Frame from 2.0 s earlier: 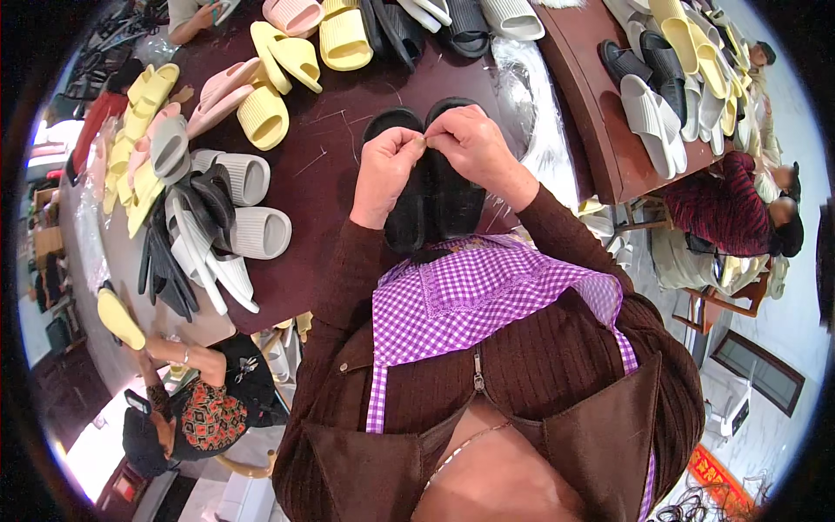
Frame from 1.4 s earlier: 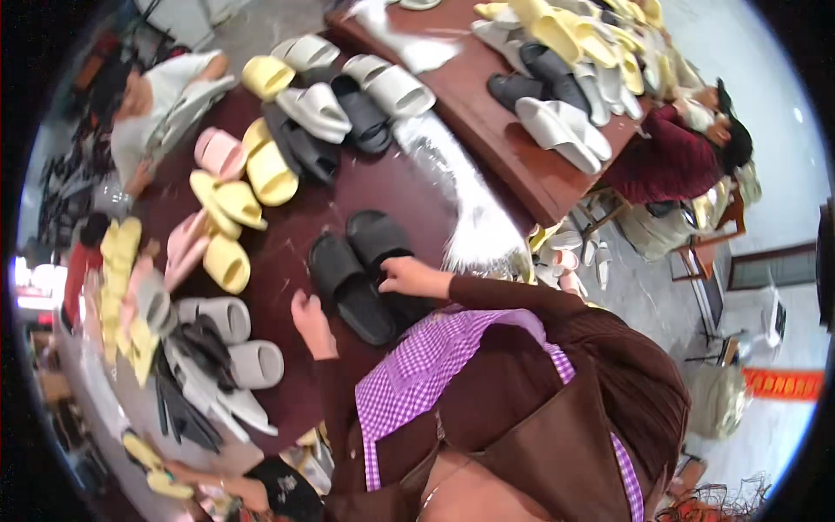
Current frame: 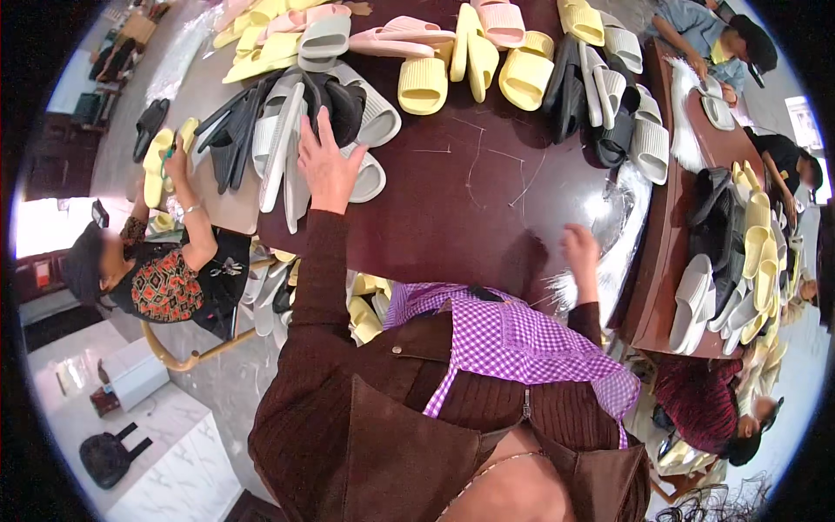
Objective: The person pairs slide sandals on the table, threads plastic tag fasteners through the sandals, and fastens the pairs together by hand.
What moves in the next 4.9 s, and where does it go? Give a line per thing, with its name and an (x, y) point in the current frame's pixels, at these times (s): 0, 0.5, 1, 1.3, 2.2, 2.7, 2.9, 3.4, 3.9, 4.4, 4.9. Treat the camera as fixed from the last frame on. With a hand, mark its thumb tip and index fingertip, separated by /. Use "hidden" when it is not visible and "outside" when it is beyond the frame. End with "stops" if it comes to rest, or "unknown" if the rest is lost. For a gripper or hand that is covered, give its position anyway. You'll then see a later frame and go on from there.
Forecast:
black ribbed slide sandal: (326, 104) (260, 117) (456, 184) (462, 176) (490, 187) stops
black ribbed slide sandal: (348, 107) (331, 80) (541, 208) (570, 226) (536, 204) stops
thin plastic tag fastener: hidden hidden hidden hidden hidden hidden hidden (576, 268) (578, 274) (572, 264) (537, 251)
left hand: (340, 140)/(314, 114) (251, 146)/(242, 130) (423, 184)/(433, 172) (392, 158)/(395, 151) (457, 188)/(453, 178) (470, 218)/(470, 211) (465, 220)/(465, 213) (495, 237)/(497, 230) (577, 275)/(589, 268) (573, 259)/(578, 261) (532, 248)/(537, 252)
right hand: (570, 232)/(566, 225) (534, 247)/(533, 242) (573, 220)/(563, 210) (598, 244)/(589, 243) (597, 260)/(597, 254) (585, 265)/(581, 261) (586, 267)/(582, 265) (586, 272)/(587, 270) (585, 282)/(587, 280) (590, 271)/(603, 261) (593, 257)/(605, 242)

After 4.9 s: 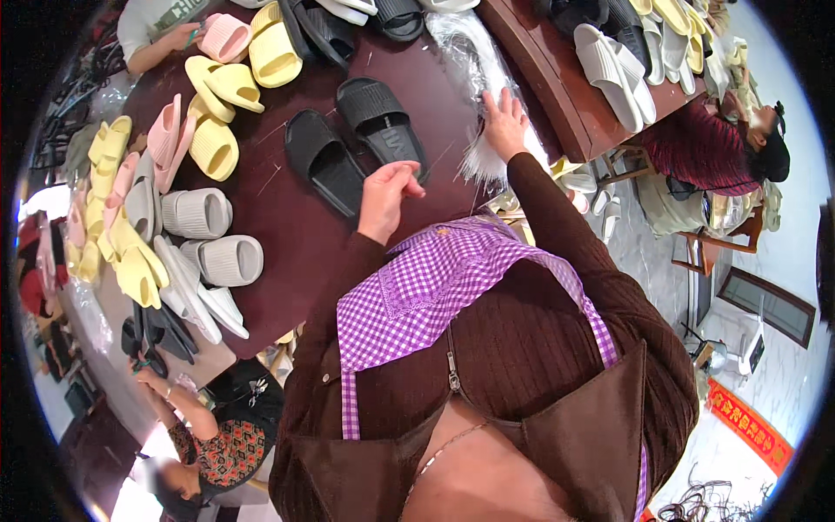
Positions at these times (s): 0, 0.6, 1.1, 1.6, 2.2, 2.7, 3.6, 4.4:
black ribbed slide sandal: (381, 128) (381, 128) (381, 128) (381, 128) (381, 128) (381, 128) (381, 128) (393, 146)
thin plastic tag fastener: (417, 167) (356, 153) (396, 169) (386, 151) (382, 190) (410, 200) (386, 120) (370, 115)
left hand: (409, 169)/(419, 166) (368, 185)/(379, 182) (389, 190)/(399, 185) (339, 196)/(352, 190) (376, 204)/(374, 197) (405, 221)/(403, 216) (378, 155)/(376, 162) (370, 161)/(368, 165)
right hand: (487, 116)/(485, 95) (448, 114)/(444, 98) (403, 155)/(398, 151) (434, 122)/(428, 116) (396, 164)/(391, 177) (422, 187)/(431, 197) (389, 89)/(395, 91) (379, 94)/(392, 88)

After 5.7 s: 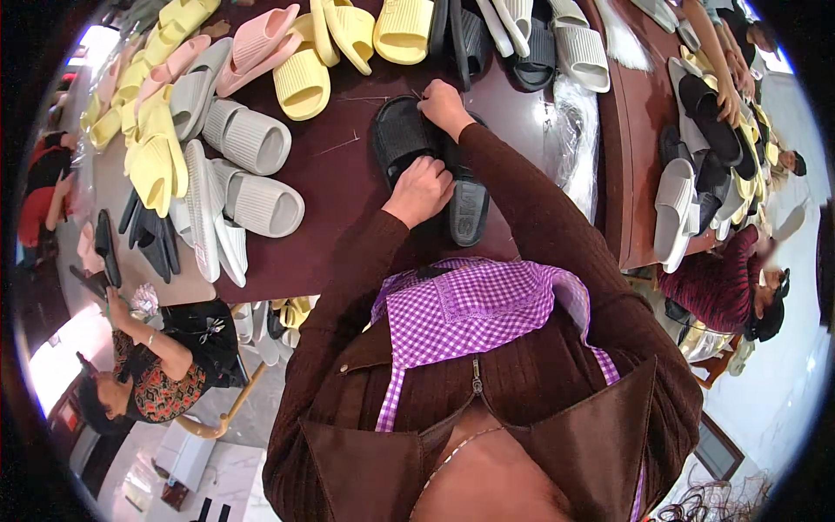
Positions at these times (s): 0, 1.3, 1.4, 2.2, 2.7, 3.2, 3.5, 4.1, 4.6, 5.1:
black ribbed slide sandal: (403, 141) (428, 213) (428, 213) (428, 213) (428, 213) (428, 213) (417, 187) (420, 176) (500, 176) hidden
black ribbed slide sandal: (467, 196) (467, 196) (467, 196) (467, 196) (467, 196) (467, 196) (467, 196) (476, 167) (551, 164) hidden
thin plastic tag fastener: (417, 99) (454, 134) (454, 135) (455, 163) (456, 165) (456, 163) (454, 129) hidden hidden hidden
left hand: (451, 184)/(446, 178) (441, 143)/(445, 142) (441, 143)/(445, 143) (442, 160)/(452, 165) (444, 164)/(452, 168) (449, 163)/(453, 165) (410, 155)/(406, 136) (400, 183)/(393, 168) (408, 193)/(407, 181) (344, 196)/(341, 185)
right hand: (420, 101)/(426, 98) (467, 139)/(461, 137) (467, 141)/(461, 139) (469, 166)/(467, 159) (469, 168)/(468, 161) (467, 164)/(465, 158) (485, 164)/(482, 157) (446, 178)/(460, 177) (543, 178)/(548, 182) (757, 160)/(759, 154)

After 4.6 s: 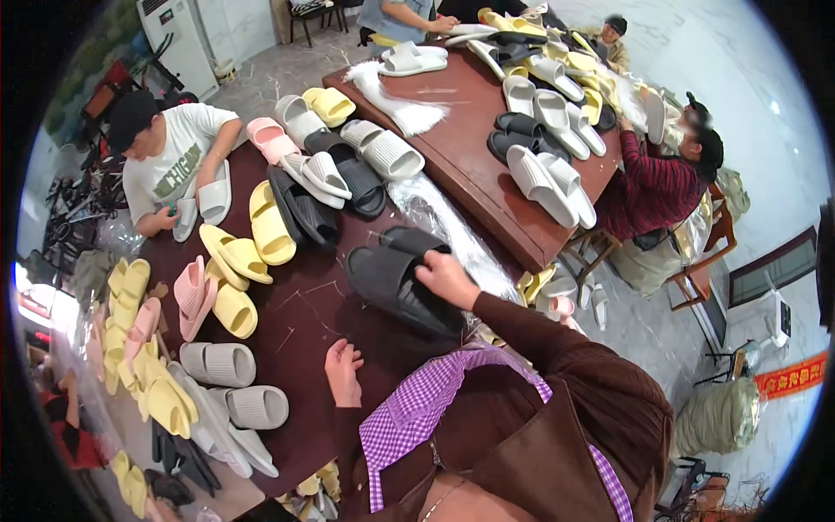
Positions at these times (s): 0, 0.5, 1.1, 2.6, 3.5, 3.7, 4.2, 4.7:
grey ribbed slide sandal: (258, 407) (258, 407) (260, 408) (385, 321) (417, 279) (424, 287) (416, 289) (406, 286)
grey ribbed slide sandal: (222, 402) (222, 402) (229, 415) (333, 310) (376, 320) (381, 334) (376, 337) (387, 347)
nested pair of grey slide sandals: (219, 424) (219, 424) (219, 424) (218, 413) (292, 350) (301, 333) stops
left hand: (348, 348)/(344, 340) (308, 376)/(304, 371) (264, 413)/(259, 424) (252, 433)/(215, 430) (296, 346)/(296, 318) (370, 337)/(354, 313) (340, 365)/(321, 353) (367, 366)/(364, 348)
right hand: (420, 266)/(429, 265) (537, 78)/(536, 72) (400, 342)/(396, 342) (408, 317)/(398, 304) (424, 247)/(421, 241) (428, 252)/(422, 246) (420, 254)/(414, 249) (406, 242)/(405, 240)

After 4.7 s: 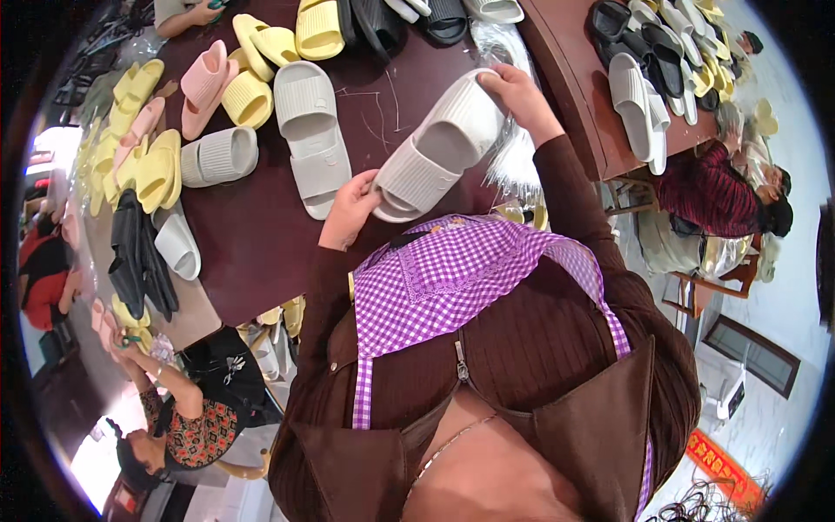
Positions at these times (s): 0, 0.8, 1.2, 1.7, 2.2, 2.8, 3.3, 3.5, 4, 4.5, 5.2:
grey ribbed slide sandal: (462, 123) (443, 130) stops
grey ribbed slide sandal: (412, 180) (380, 140) stops
thin plastic tag fastener: hidden hidden (540, 203) (517, 223) (521, 213) (485, 164) (427, 183) (411, 189) (412, 138) (542, 101) (436, 150)
left hand: (381, 194)/(384, 174) (366, 91)/(366, 70) (373, 189)/(372, 177) (413, 166)/(415, 156) (498, 189)/(507, 177) (470, 161)/(477, 167) (420, 181)/(428, 186) (400, 185)/(409, 190) (398, 175)/(408, 180) (412, 189)/(412, 186) (430, 181)/(421, 189)
right hand: (481, 78)/(478, 78) (495, 48)/(492, 36) (539, 208)/(541, 215) (526, 238)/(524, 242) (557, 248)/(556, 249) (533, 139)/(515, 137) (532, 137)/(522, 130) (534, 136)/(527, 128) (476, 144)/(468, 143) (536, 101)/(531, 111) (443, 132)/(441, 135)

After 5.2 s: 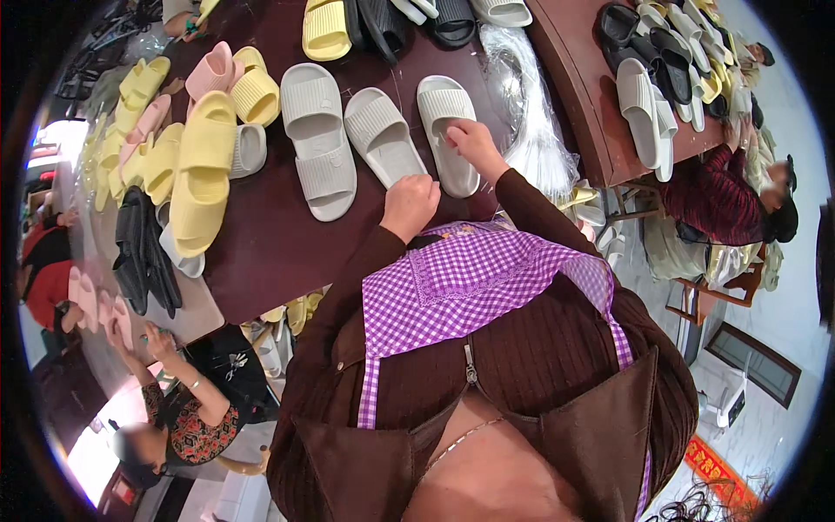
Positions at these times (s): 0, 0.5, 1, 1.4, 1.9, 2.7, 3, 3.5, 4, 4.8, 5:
grey ribbed slide sandal: (447, 133) (447, 133) (450, 135) (448, 133) (438, 150) stops
grey ribbed slide sandal: (385, 138) (385, 138) (382, 136) (383, 134) (383, 133) (410, 173) stops
thin plastic tag fastener: (441, 154) (456, 127) (437, 107) (445, 91) (376, 88) (397, 96) (393, 94) (401, 102) (405, 115) stops
left hand: (435, 185)/(426, 192) (434, 162)/(426, 168) (415, 160)/(409, 163) (409, 150)/(405, 149) (409, 146)/(406, 141) (408, 148)/(407, 130) (393, 105)/(395, 95) (392, 110)/(397, 110) (394, 111)/(398, 110) (397, 115)/(401, 114) (398, 118)/(402, 115)
right hand: (449, 136)/(446, 138) (481, 103)/(480, 100) (458, 82)/(465, 83) (457, 82)/(464, 82) (381, 87)/(382, 83) (395, 87)/(395, 91) (399, 93)/(397, 97) (415, 102)/(410, 104) (412, 116)/(413, 118) stops

